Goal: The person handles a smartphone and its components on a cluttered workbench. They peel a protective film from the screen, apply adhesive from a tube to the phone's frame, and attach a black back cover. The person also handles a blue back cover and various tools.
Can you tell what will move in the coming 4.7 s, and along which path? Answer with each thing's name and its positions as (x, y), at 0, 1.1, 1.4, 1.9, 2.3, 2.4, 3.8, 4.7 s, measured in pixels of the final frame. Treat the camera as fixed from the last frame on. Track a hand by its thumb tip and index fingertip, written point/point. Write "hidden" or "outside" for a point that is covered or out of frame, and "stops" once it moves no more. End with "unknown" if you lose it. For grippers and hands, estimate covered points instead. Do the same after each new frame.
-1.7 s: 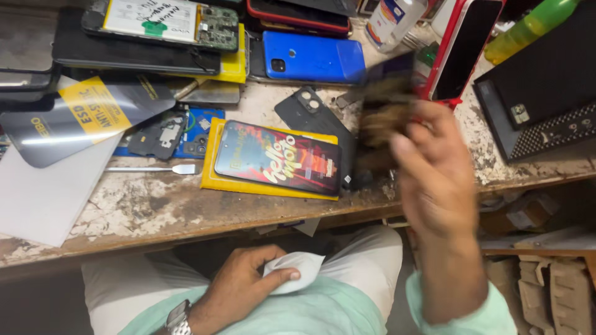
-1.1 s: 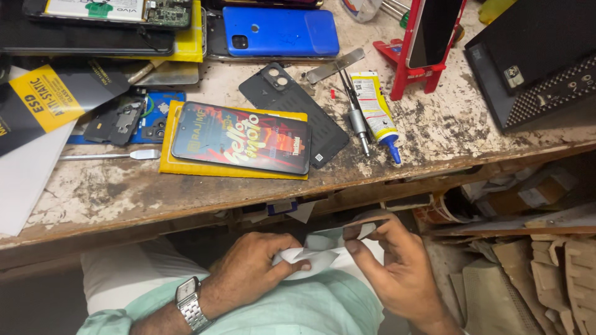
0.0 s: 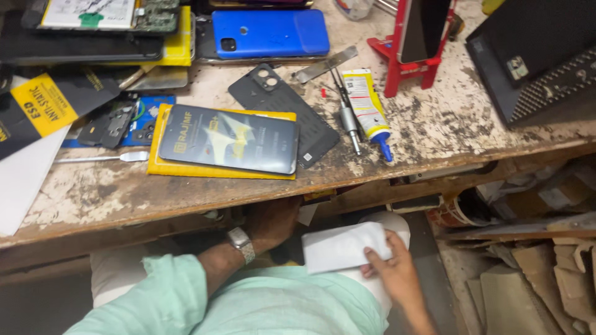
white protective sleeve: (346, 248) (319, 215) (300, 204) (285, 196) hidden hidden hidden hidden
white and blue packaging box: hidden hidden hidden hidden hidden hidden (288, 193) (273, 198)
left hand: (301, 213)/(301, 204) (295, 183)/(291, 177) (296, 190)/(293, 183) (281, 195)/(277, 188) (278, 197)/(280, 183) (280, 198)/(283, 182) (275, 185)/(275, 175) (255, 189)/(253, 180)
right hand: (364, 249)/(374, 232) (335, 227)/(341, 221) (299, 213)/(311, 204) (284, 199)/(299, 176) (354, 194)/(357, 187) (395, 189)/(400, 187) (321, 172)/(327, 161) (333, 174)/(332, 175)

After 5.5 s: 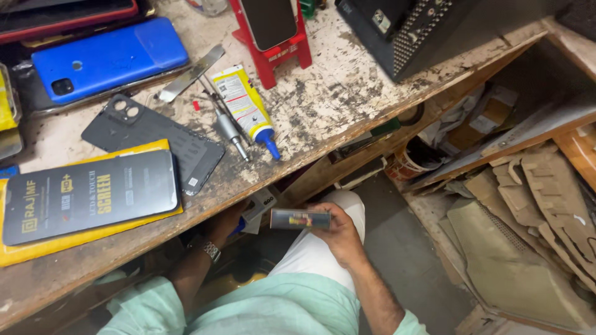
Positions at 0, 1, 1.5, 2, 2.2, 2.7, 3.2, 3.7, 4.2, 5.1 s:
red and black screen protector box: (301, 220) (260, 219) (256, 227) (257, 242) (256, 240) (265, 231) (272, 225) hidden hidden hidden
white protective sleeve: hidden hidden hidden hidden hidden (278, 232) (305, 219) (381, 203) (296, 251) (285, 274)
black Super X backing sheet: hidden hidden hidden hidden hidden hidden hidden (321, 216) (265, 310) (333, 195)
left hand: (256, 187)/(247, 181) (266, 240)/(248, 194) (261, 242)/(242, 204) (266, 259)/(246, 216) (263, 257)/(247, 215) (263, 248)/(249, 206) (264, 242)/(246, 193) (259, 208)/(249, 196) (271, 261)/(279, 254) (262, 292)/(270, 278)
right hand: (309, 229)/(312, 212) (273, 231)/(276, 210) (267, 245)/(282, 247) (275, 257)/(269, 242) (270, 254)/(266, 242) (289, 238)/(294, 232) (309, 224)/(317, 202) (408, 197)/(417, 182) (316, 230)/(318, 214) (394, 158)/(393, 152)

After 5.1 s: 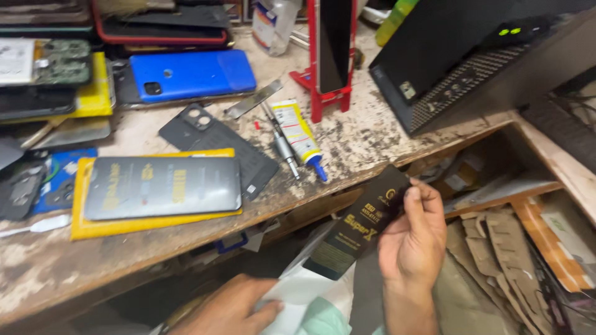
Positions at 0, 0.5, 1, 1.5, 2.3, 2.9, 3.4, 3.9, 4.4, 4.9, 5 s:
white protective sleeve: (303, 288) (150, 253) (0, 270) outside (6, 294) (59, 285) (49, 252) (190, 91) (180, 79) stops
black Super X backing sheet: (359, 221) (222, 270) (187, 183) (192, 173) (178, 179) (186, 184) (186, 180) (185, 183) (206, 178) (231, 104) (231, 103)
clear tempered glass screen protector: (359, 221) (222, 270) (187, 183) (192, 173) (178, 179) (186, 184) (186, 180) (185, 183) (206, 178) (231, 104) (231, 103)
left hand: (282, 302)/(286, 291) (179, 258)/(180, 240) (18, 264)/(14, 239) outside (33, 275)/(31, 247) (69, 276)/(74, 264) (60, 257)/(49, 217) (191, 94)/(203, 57) (53, 145)/(48, 119) (158, 233)/(143, 196) (206, 248)/(177, 194)
right hand: (415, 197)/(414, 193) (229, 305)/(229, 244) (224, 219)/(199, 167) (229, 197)/(206, 160) (227, 201)/(207, 167) (251, 173)/(239, 151) (227, 217)/(215, 175) (229, 217)/(223, 172) (260, 204)/(247, 164) (253, 145)/(262, 107) (251, 144)/(258, 107)

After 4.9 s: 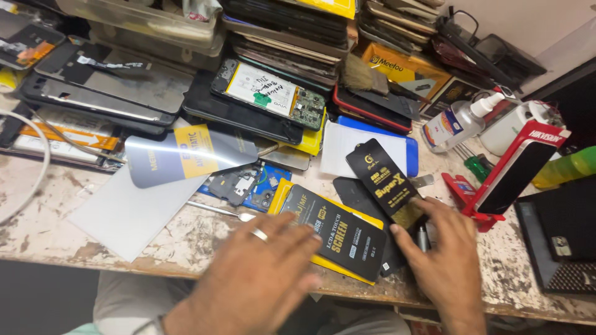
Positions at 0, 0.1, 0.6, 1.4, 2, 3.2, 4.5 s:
black Super X backing sheet: (386, 184) (386, 183) (374, 161) (374, 161) (374, 161) (374, 161) (394, 195)
clear tempered glass screen protector: (386, 184) (386, 183) (374, 161) (374, 161) (374, 161) (374, 161) (394, 195)
printed RAJ MF protective film: (331, 232) (331, 232) (317, 222) (328, 226) (337, 230) (410, 253) hidden
left hand: (315, 284)/(312, 243) (343, 317)/(335, 254) (358, 301)/(357, 269) (364, 298)/(360, 268) (394, 317)/(391, 282) outside/(407, 314) (356, 172)/(392, 154)
right hand: (395, 231)/(418, 204) (392, 229)/(412, 201) (319, 198)/(310, 187) (327, 208)/(322, 201) (348, 213)/(344, 205) (472, 248)/(474, 243) (412, 228)/(433, 197)

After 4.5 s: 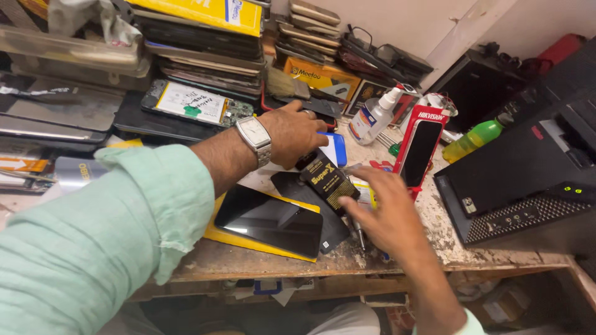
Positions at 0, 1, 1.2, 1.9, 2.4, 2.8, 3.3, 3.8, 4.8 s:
black Super X backing sheet: (328, 181) (321, 169) (316, 164) (315, 133) (311, 140) stops
clear tempered glass screen protector: (328, 181) (321, 169) (328, 189) (403, 176) (291, 217) (286, 224) (275, 217) stops
left hand: (294, 166)/(322, 146) (298, 131)/(302, 145) (300, 145)/(301, 158) (285, 110)/(279, 112) (227, 223)/(241, 164) (220, 237)/(234, 167) (221, 232)/(234, 167) (222, 234)/(234, 168) (216, 232)/(231, 172)
right hand: (344, 204)/(357, 175) (322, 216)/(352, 160) (315, 222)/(341, 166) (386, 203)/(407, 153) (326, 264)/(325, 218) (321, 267)/(319, 225) (321, 264)/(319, 227) (317, 260)/(318, 226) (310, 265)/(312, 211)

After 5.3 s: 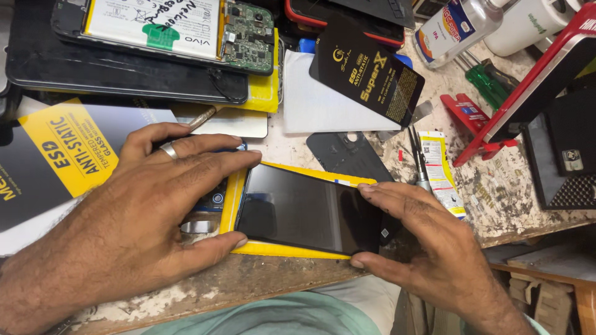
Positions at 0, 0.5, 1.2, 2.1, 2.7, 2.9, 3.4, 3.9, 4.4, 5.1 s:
left hand: (236, 247)/(244, 166) (237, 246)/(246, 165) (236, 246)/(244, 168) (192, 259)/(207, 132) (137, 297)/(105, 220) (112, 287)/(91, 223) (37, 250)/(66, 217) (90, 283)/(59, 213) (44, 208)/(71, 186) (108, 303)/(62, 229)
right hand: (357, 267)/(367, 193) (357, 267)/(367, 192) (355, 270)/(365, 189) (459, 246)/(529, 213) (487, 243)/(532, 238) (478, 247)/(523, 239) (470, 243)/(508, 237) (471, 241)/(509, 237) (479, 245)/(521, 235) (475, 237)/(518, 228)

